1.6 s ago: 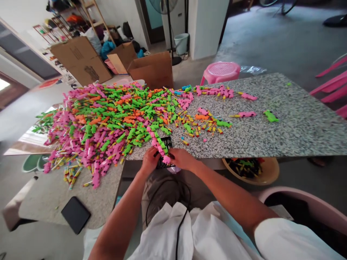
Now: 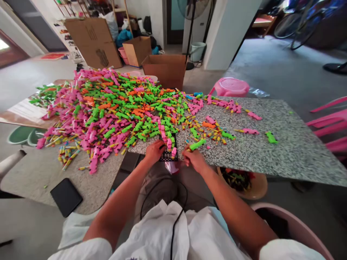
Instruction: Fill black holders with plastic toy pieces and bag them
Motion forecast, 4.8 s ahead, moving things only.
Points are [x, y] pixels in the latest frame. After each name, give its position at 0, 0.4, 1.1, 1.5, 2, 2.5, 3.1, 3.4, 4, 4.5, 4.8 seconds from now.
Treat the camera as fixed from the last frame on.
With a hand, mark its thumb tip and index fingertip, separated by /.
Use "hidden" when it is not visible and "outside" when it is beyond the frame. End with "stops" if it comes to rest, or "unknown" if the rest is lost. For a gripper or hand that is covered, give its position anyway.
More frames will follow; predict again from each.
green toy pen: [196, 145] [184, 151] [184, 147] [180, 150] [176, 155] stops
orange toy car piece: [209, 126] [209, 126] [209, 126] [209, 126] [208, 123] [206, 121] [155, 137] [135, 143] [148, 152] [161, 160] [161, 160]
yellow pen insert: hidden hidden hidden hidden hidden hidden hidden [179, 124] [182, 132] [174, 158] [173, 159]
left hand: [165, 147]/[167, 145] [165, 146]/[167, 143] [165, 146]/[166, 143] [165, 146]/[166, 143] [163, 147]/[165, 146] [157, 146]/[157, 144] [160, 139]/[158, 129] [136, 145]/[139, 136] [156, 154]/[153, 148] [168, 165]/[167, 157] [167, 166]/[166, 158]
right hand: [181, 151]/[185, 152] [176, 157]/[176, 160] [176, 157]/[180, 163] [173, 158]/[175, 159] [203, 126]/[202, 126] [207, 125]/[208, 124] [169, 140]/[161, 132] [180, 125]/[179, 127] [178, 133]/[179, 133] [170, 163]/[171, 155] [169, 164]/[170, 157]

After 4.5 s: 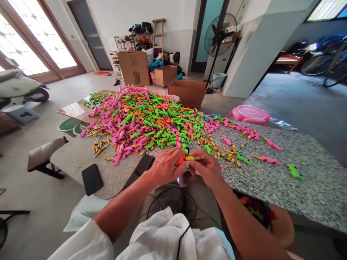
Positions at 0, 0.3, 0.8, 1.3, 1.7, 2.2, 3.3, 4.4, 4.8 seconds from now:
black plastic holder: [184, 156] [184, 156] [184, 156] [184, 156] [184, 156] [185, 158] [182, 155] [195, 153] [195, 153]
orange toy car piece: [181, 160] [180, 160] [182, 163] [187, 165] [206, 139] [188, 137] [180, 136] stops
yellow pen insert: [192, 158] [192, 159] [192, 161] [194, 169] [197, 146] hidden hidden hidden hidden
orange toy car piece: hidden hidden hidden hidden hidden hidden [189, 131] [184, 147] [186, 152]
yellow pen insert: hidden hidden hidden hidden hidden hidden [202, 157] [202, 157] [203, 150]
left hand: [187, 163]/[187, 158] [186, 164]/[185, 158] [185, 163]/[185, 160] [185, 171]/[189, 157] [172, 157]/[173, 155] [172, 163]/[176, 156] [173, 163]/[176, 157] [187, 151]/[188, 142] [191, 157]/[193, 148]
right hand: [190, 161]/[190, 157] [188, 162]/[189, 158] [190, 162]/[190, 159] [195, 170]/[194, 172] [196, 148]/[196, 149] [183, 145]/[182, 146] [190, 133]/[190, 131] [204, 160]/[206, 160] [201, 151]/[199, 149]

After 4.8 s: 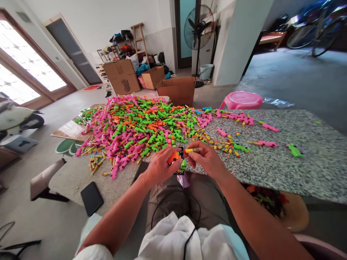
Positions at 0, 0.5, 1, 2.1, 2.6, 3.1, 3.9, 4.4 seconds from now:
orange toy car piece: [173, 157] [175, 162] [177, 169] [177, 141] stops
yellow pen insert: [191, 150] [188, 160] [187, 170] hidden hidden hidden hidden hidden
left hand: [180, 160]/[181, 150] [183, 167]/[185, 154] [181, 173]/[182, 162] [167, 167]/[170, 161] stops
right hand: [189, 152]/[188, 150] [188, 164]/[185, 159] [186, 173]/[181, 169] [177, 150]/[177, 151] [177, 151]/[177, 152] [176, 152]/[176, 152] [185, 127]/[187, 127] [190, 136]/[190, 137]

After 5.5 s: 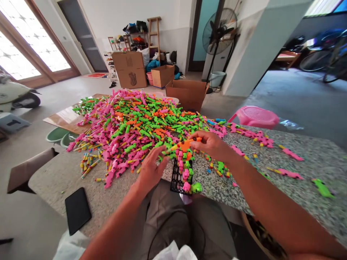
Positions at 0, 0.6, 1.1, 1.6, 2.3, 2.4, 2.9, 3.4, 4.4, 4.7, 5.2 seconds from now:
black plastic holder: [182, 177] [182, 177] [182, 177] [186, 175] [185, 177] [185, 177] [185, 177] [185, 177] [190, 176] [189, 176] [187, 179]
orange toy pen: [185, 145] [245, 193] [219, 171] [197, 166] stops
orange toy pen: hidden hidden hidden hidden hidden hidden [165, 131] [174, 119] [207, 175] [202, 175] [199, 176]
left hand: [166, 160]/[165, 149] [198, 198]/[199, 192] [173, 176]/[172, 172] [177, 186]/[178, 176] [170, 173]/[173, 168] [163, 158]/[166, 154] [159, 139]/[162, 137] [175, 118]/[172, 119] [177, 185]/[179, 176] [179, 187]/[181, 180] [190, 195]/[186, 183]
right hand: [190, 143]/[188, 143] [206, 194]/[199, 196] [204, 172]/[202, 175] [189, 173]/[190, 174] [190, 177]/[188, 176] [194, 177]/[190, 174] [206, 188]/[201, 185] [216, 178]/[210, 171] [194, 182]/[193, 183] [193, 184]/[191, 183] [197, 189]/[193, 186]

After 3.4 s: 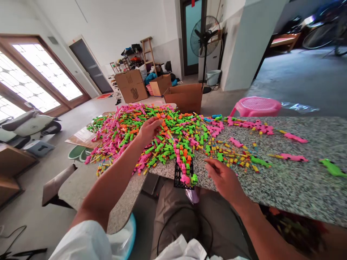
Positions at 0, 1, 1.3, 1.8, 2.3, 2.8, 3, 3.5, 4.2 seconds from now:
orange toy pen: [162, 121] [207, 166] [201, 167] [194, 170] stops
left hand: [163, 121]/[163, 122] [178, 181]/[180, 172] [180, 182]/[182, 176] [190, 187]/[186, 177] [193, 186]/[190, 177] [193, 186]/[190, 176] [194, 190]/[189, 177] [192, 185]/[192, 185] [191, 185]/[192, 183]
right hand: [206, 167]/[203, 162] [194, 176]/[194, 178] [193, 178]/[192, 178] [197, 182]/[194, 180] [194, 186]/[193, 184] stops

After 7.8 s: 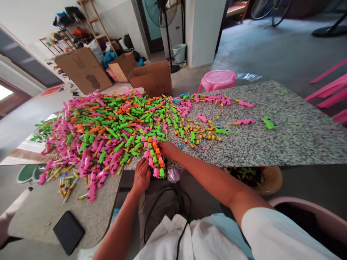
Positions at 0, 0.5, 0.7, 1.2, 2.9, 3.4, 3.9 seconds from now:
pink toy pen: [164, 127] [164, 128] [165, 128] [170, 139] [159, 144] stops
right hand: [157, 149]/[157, 148] [164, 135]/[168, 132] [164, 135]/[168, 136] [164, 151]/[165, 153] [190, 120]/[188, 118] [178, 112]/[177, 110] unknown

